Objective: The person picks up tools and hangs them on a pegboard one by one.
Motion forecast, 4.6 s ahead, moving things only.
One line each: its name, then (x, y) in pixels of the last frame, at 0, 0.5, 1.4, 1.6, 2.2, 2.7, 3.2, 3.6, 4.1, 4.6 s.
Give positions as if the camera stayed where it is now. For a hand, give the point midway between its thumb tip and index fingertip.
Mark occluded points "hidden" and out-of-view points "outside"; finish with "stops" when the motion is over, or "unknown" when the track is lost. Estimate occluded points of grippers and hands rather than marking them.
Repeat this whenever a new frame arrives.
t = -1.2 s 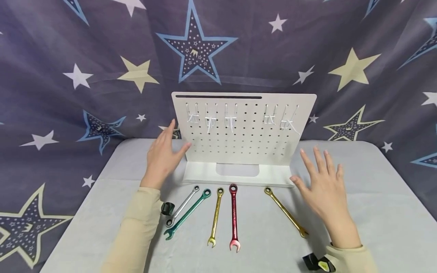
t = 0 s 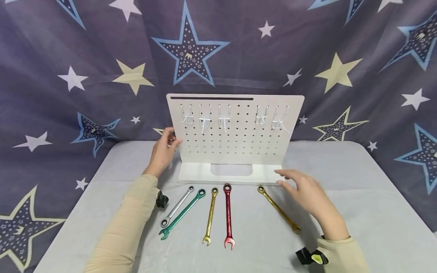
gold combination wrench: (279, 209) (279, 209) (278, 210) (278, 211) (280, 198) (283, 183) (293, 165) (298, 158) (295, 154) (289, 147)
right hand: (272, 175) (271, 196) (270, 208) (270, 209) (273, 198) (277, 183) (286, 166) (291, 159) (289, 154) (283, 147)

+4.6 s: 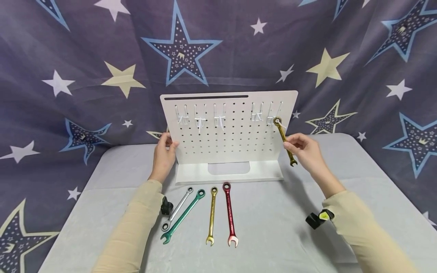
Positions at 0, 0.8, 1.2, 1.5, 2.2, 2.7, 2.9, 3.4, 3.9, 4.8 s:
gold combination wrench: (285, 142) (279, 137) (274, 136) (273, 136) stops
red combination wrench: (230, 215) (230, 215) (230, 215) (230, 215) (230, 215) (230, 215) (230, 215) (230, 215) (229, 214) (242, 209)
right hand: (279, 142) (274, 138) (268, 137) (268, 137) (264, 159) (243, 184) (237, 190) (227, 201) (224, 200) (232, 206)

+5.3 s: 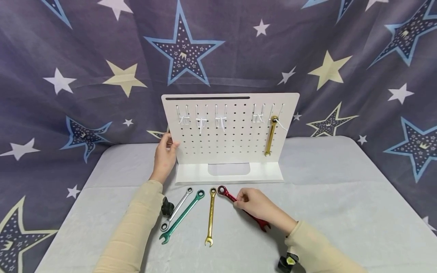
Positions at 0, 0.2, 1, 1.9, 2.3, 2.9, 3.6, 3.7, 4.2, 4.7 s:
red combination wrench: (244, 209) (243, 207) (243, 186) (261, 159) (267, 152) (265, 146) (263, 142) (262, 142) (256, 138) (256, 136)
right hand: (232, 203) (231, 200) (236, 182) (254, 155) (260, 147) (259, 141) (257, 137) (257, 137) (254, 135) (256, 140)

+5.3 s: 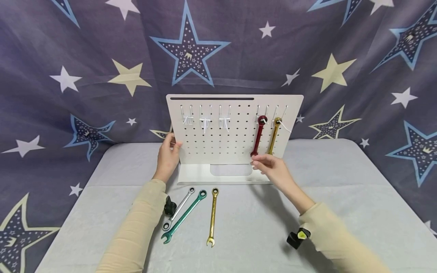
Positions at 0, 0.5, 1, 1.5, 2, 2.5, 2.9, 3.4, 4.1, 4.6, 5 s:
gold combination wrench: (213, 217) (213, 217) (213, 217) (212, 217) (225, 212) (229, 208) (226, 200) (226, 185) (238, 156) (237, 150) (235, 142)
right hand: (249, 160) (230, 180) (215, 201) (209, 206) (218, 206) (221, 205) (219, 198) (219, 183) (232, 154) (231, 146) (229, 140)

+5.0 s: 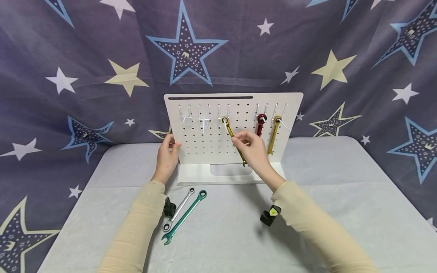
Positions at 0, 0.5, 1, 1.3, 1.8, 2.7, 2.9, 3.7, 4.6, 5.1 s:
gold combination wrench: (235, 142) (232, 139) (227, 136) (223, 135) stops
left hand: (176, 141) (176, 141) (176, 140) (176, 140) (176, 141) (175, 143) (174, 143) (180, 185) (179, 201) (180, 197)
right hand: (229, 139) (227, 137) (223, 137) (232, 144) (264, 142) (283, 133) (282, 134) stops

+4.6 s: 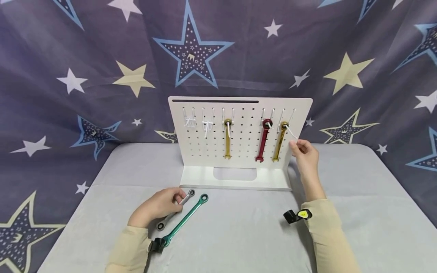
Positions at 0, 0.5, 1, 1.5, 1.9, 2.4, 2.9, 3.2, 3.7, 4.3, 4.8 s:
silver double-ring wrench: (177, 209) (176, 207) (186, 192) (190, 170) (195, 158) (198, 154) (201, 146) (202, 142) (205, 139) (209, 138) (209, 138)
left hand: (180, 204) (181, 199) (193, 185) (196, 162) (198, 149) (198, 147) (200, 138) (201, 135) (203, 137) (198, 167) (190, 201)

